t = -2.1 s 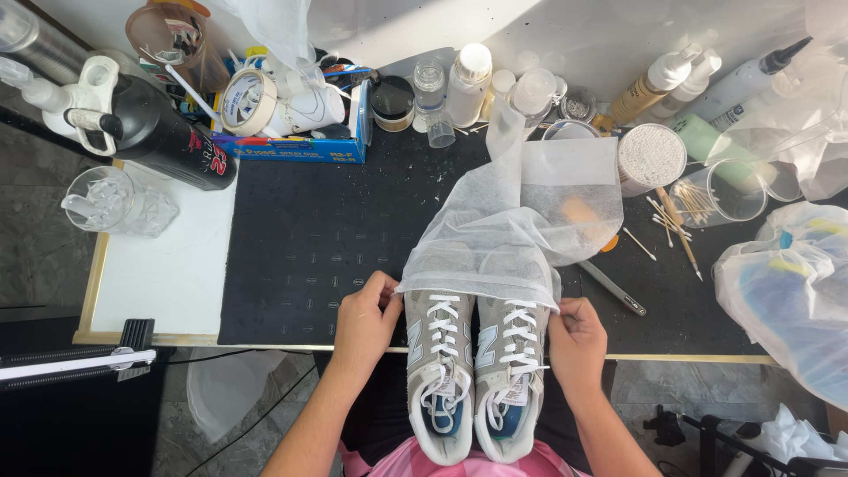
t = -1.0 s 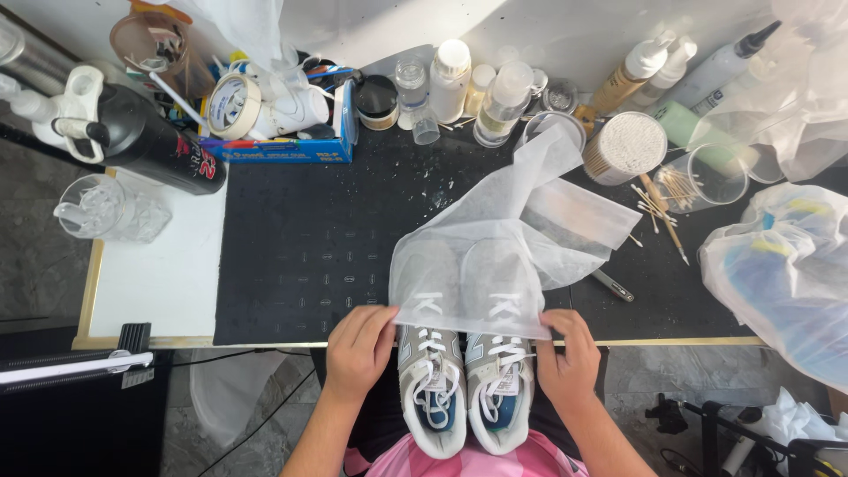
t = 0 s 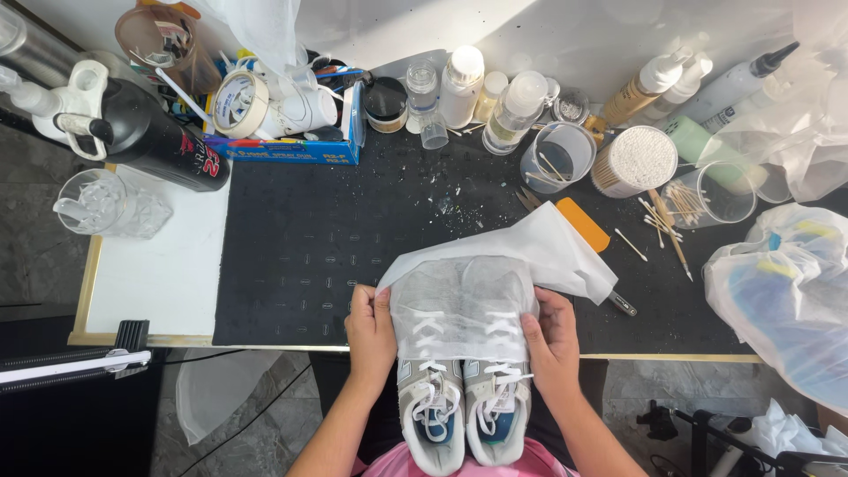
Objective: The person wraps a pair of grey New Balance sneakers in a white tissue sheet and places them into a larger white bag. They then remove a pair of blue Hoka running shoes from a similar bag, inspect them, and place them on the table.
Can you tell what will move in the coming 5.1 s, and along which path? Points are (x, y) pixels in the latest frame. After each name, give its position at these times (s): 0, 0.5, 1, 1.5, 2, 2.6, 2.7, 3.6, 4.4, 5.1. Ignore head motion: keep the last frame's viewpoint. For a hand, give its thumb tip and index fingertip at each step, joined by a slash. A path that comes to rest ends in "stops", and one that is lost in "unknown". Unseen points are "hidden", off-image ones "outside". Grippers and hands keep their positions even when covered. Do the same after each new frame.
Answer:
translucent white drawstring bag: (488, 281) (489, 291) (494, 285) (492, 287) (488, 288) (488, 280) (484, 286) (468, 285) (477, 275) (481, 299)
left hand: (383, 288)/(384, 305) (386, 301)/(405, 299) (393, 321)/(389, 306) (387, 328)/(387, 322) (383, 336)/(370, 331) (393, 367)/(386, 352) (392, 380)/(386, 363) (367, 221)/(367, 230) (413, 295)/(410, 287) (401, 353)/(393, 353)
right hand: (528, 319)/(538, 292) (537, 311)/(527, 299) (543, 322)/(530, 314) (540, 327)/(528, 319) (556, 303)/(545, 284) (538, 267)/(549, 252) (534, 272)/(538, 263) (555, 322)/(551, 318) (545, 319)/(552, 322) (536, 358)/(544, 351)

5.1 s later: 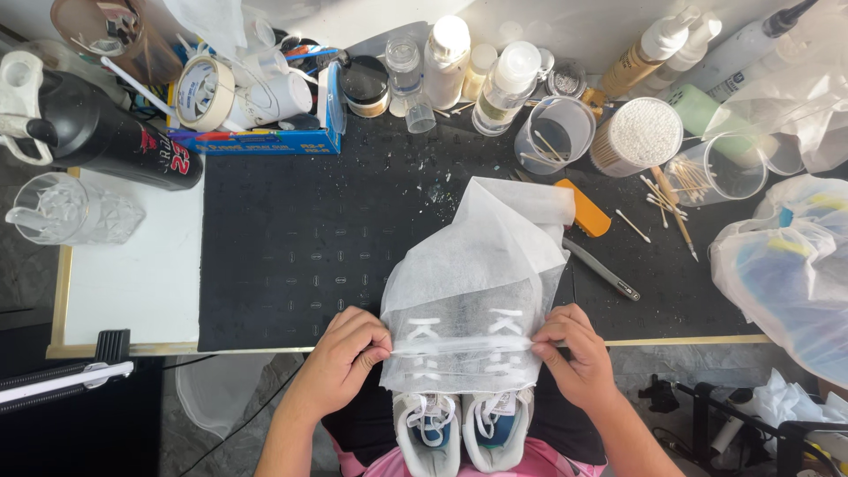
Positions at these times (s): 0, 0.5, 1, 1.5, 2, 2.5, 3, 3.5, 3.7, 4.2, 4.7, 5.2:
translucent white drawstring bag: (474, 289) (474, 290) (481, 295) (471, 307) (473, 287) (462, 257) (463, 274) (470, 290) (470, 290) (468, 287) (469, 291) (468, 299)
left hand: (392, 350)/(384, 350) (371, 295)/(381, 280) (384, 291)/(392, 290) (368, 334)/(376, 329) (416, 274)/(397, 248) (388, 282)/(383, 267) (383, 307)/(380, 307) (378, 347)/(379, 343) (362, 299)/(371, 282) (371, 306)/(378, 295) (382, 285)/(381, 280) (367, 314)/(363, 309)
right hand: (534, 348)/(542, 341) (558, 296)/(546, 289) (548, 297)/(534, 288) (558, 331)/(546, 324) (519, 295)/(522, 281) (519, 310)/(520, 291) (521, 310)/(527, 308) (543, 326)/(538, 322) (558, 291)/(549, 272) (553, 289)/(547, 284) (541, 290)/(540, 287) (551, 296)/(555, 287)

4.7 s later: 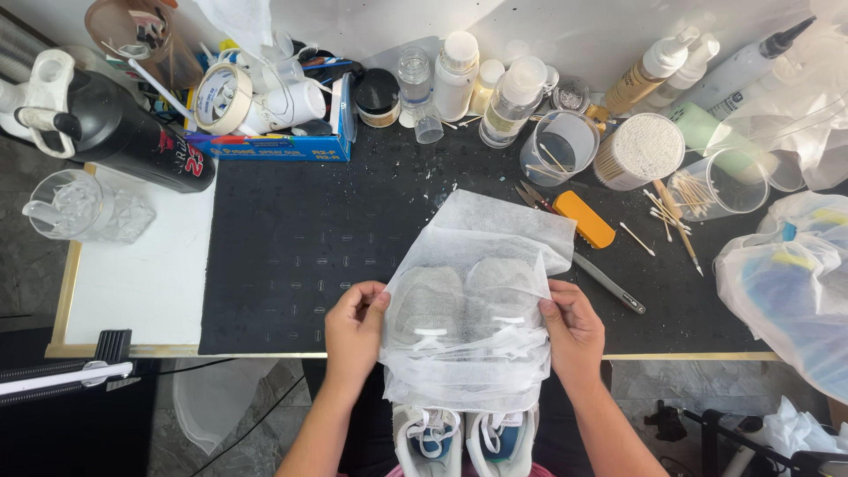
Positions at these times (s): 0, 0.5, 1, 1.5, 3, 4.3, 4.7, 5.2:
grey New Balance sneaker: (428, 376) (428, 376) (428, 376) (428, 376) (428, 376) (400, 258) stops
grey New Balance sneaker: (502, 371) (502, 371) (502, 371) (502, 371) (502, 371) (464, 250) stops
translucent white drawstring bag: (473, 302) (472, 308) (473, 305) (465, 322) (464, 325) (424, 201) stops
left hand: (387, 293)/(386, 289) (373, 319)/(369, 314) (420, 307)/(413, 301) (362, 285)/(369, 263) (391, 320)/(386, 315) (369, 252)/(344, 222) (378, 275)/(384, 258) (382, 281)/(376, 277)
right hand: (544, 302)/(543, 299) (554, 308)/(558, 299) (539, 315)/(546, 315) (565, 299)/(558, 291) (527, 339)/(533, 332) (496, 256)/(509, 222) (515, 281)/(513, 263) (512, 264)/(507, 251)

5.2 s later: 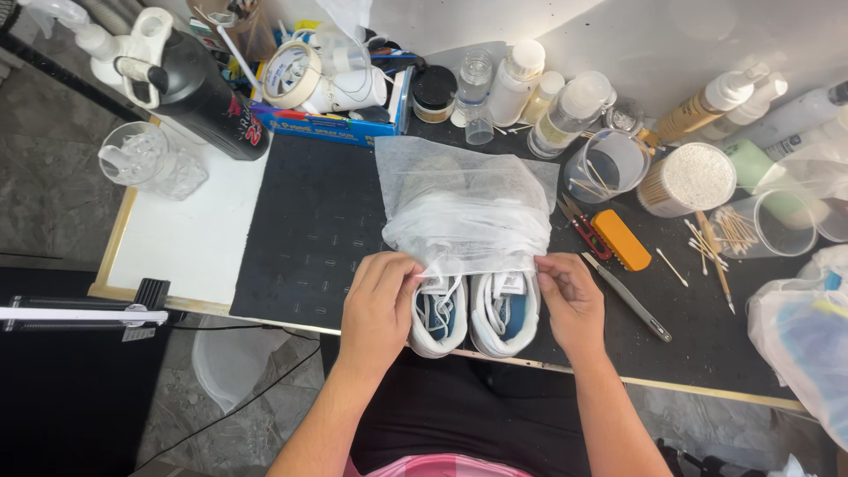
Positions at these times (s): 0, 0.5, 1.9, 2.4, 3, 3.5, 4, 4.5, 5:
grey New Balance sneaker: (439, 254) (439, 254) (427, 269) (427, 277) (430, 273) (440, 262) (427, 272) (442, 280) (449, 285)
grey New Balance sneaker: (504, 256) (504, 256) (498, 270) (502, 277) (506, 277) (509, 259) (505, 271) (508, 245) (506, 231)
translucent white drawstring bag: (466, 208) (461, 217) (457, 210) (458, 212) (462, 215) (468, 224) (458, 252) (471, 280) (482, 292)
left hand: (419, 275)/(414, 270) (402, 286)/(404, 286) (373, 276)/(378, 269) (362, 258)/(367, 249) (336, 273)/(333, 260) (438, 308)/(385, 274) (436, 356)/(427, 352) (499, 449)/(488, 434) (498, 473)/(496, 469)
right hand: (539, 277)/(536, 264) (532, 277)/(536, 280) (545, 263)/(535, 264) (573, 256)/(557, 263) (557, 259)/(548, 244) (533, 323)/(559, 274) (526, 338)/(538, 334) (520, 357)/(528, 347) (561, 349)/(585, 355)

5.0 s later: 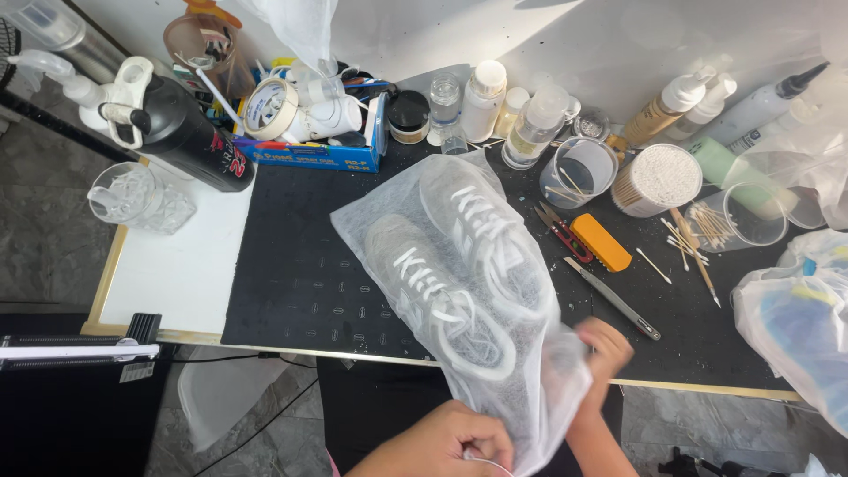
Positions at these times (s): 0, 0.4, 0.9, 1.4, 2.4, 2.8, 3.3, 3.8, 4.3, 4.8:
grey New Balance sneaker: (436, 294) (436, 294) (449, 289) (423, 259) (426, 279) stops
translucent white drawstring bag: (470, 298) (472, 294) (483, 306) (479, 294) (481, 278) (479, 282) (488, 313) (489, 306) (491, 306) (472, 311)
small clear plastic cap: (453, 142) (453, 142) (453, 142) (453, 142) (453, 142) (453, 142) (453, 142) (438, 135) (438, 118) (437, 97)
left hand: (497, 475)/(494, 471) (517, 473)/(508, 461) outside outside (594, 402)/(604, 350) (604, 410)/(608, 400) (489, 183)/(497, 168) (437, 146)/(431, 143) (384, 85)/(384, 83) (455, 86)/(448, 79)
right hand: (553, 349)/(576, 353) (500, 396)/(515, 369) (506, 363)/(512, 344) (453, 356)/(475, 324) (530, 334)/(538, 310) (506, 309)/(511, 288) (547, 333)/(551, 317) (558, 315)/(554, 313) (557, 317)/(555, 311) (651, 360)/(636, 350)

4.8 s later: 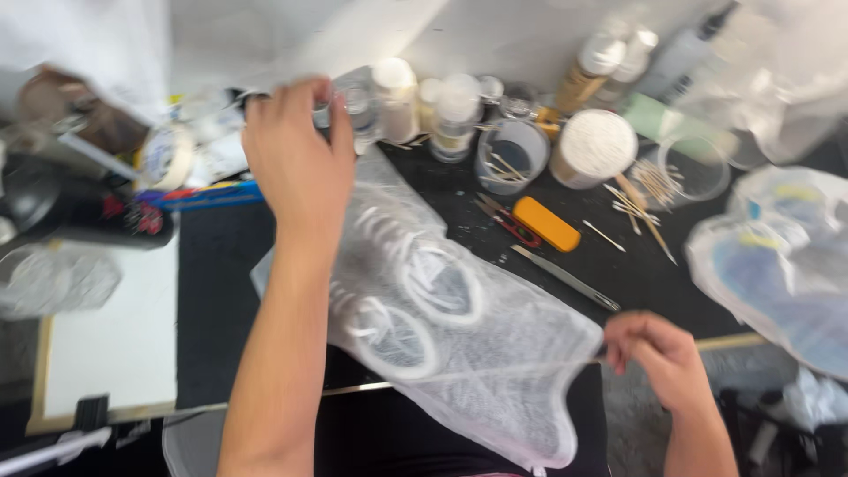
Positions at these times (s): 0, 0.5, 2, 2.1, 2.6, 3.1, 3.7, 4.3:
grey New Balance sneaker: (370, 322) (370, 322) (370, 322) (370, 322) (370, 322) (366, 300) (380, 313) (366, 297)
grey New Balance sneaker: (411, 258) (411, 258) (411, 258) (411, 258) (427, 261) (439, 253) (452, 267) (433, 256)
translucent white drawstring bag: (437, 318) (428, 301) (403, 282) (406, 280) (401, 290) (402, 288) (407, 305) (389, 280)
left hand: (337, 103)/(327, 96) (560, 315)/(566, 299) (559, 386)/(549, 372) (545, 410)/(542, 380) (515, 428)/(529, 394) (467, 455)/(464, 409) (411, 359)/(441, 318) (345, 352)/(384, 317)
right hand: (623, 336)/(607, 327) (602, 325)/(603, 309) (738, 231)/(736, 236) (785, 214)/(786, 228) (463, 356)/(462, 334) (450, 369)/(422, 361) (474, 402)/(461, 377) (440, 420)/(431, 384)

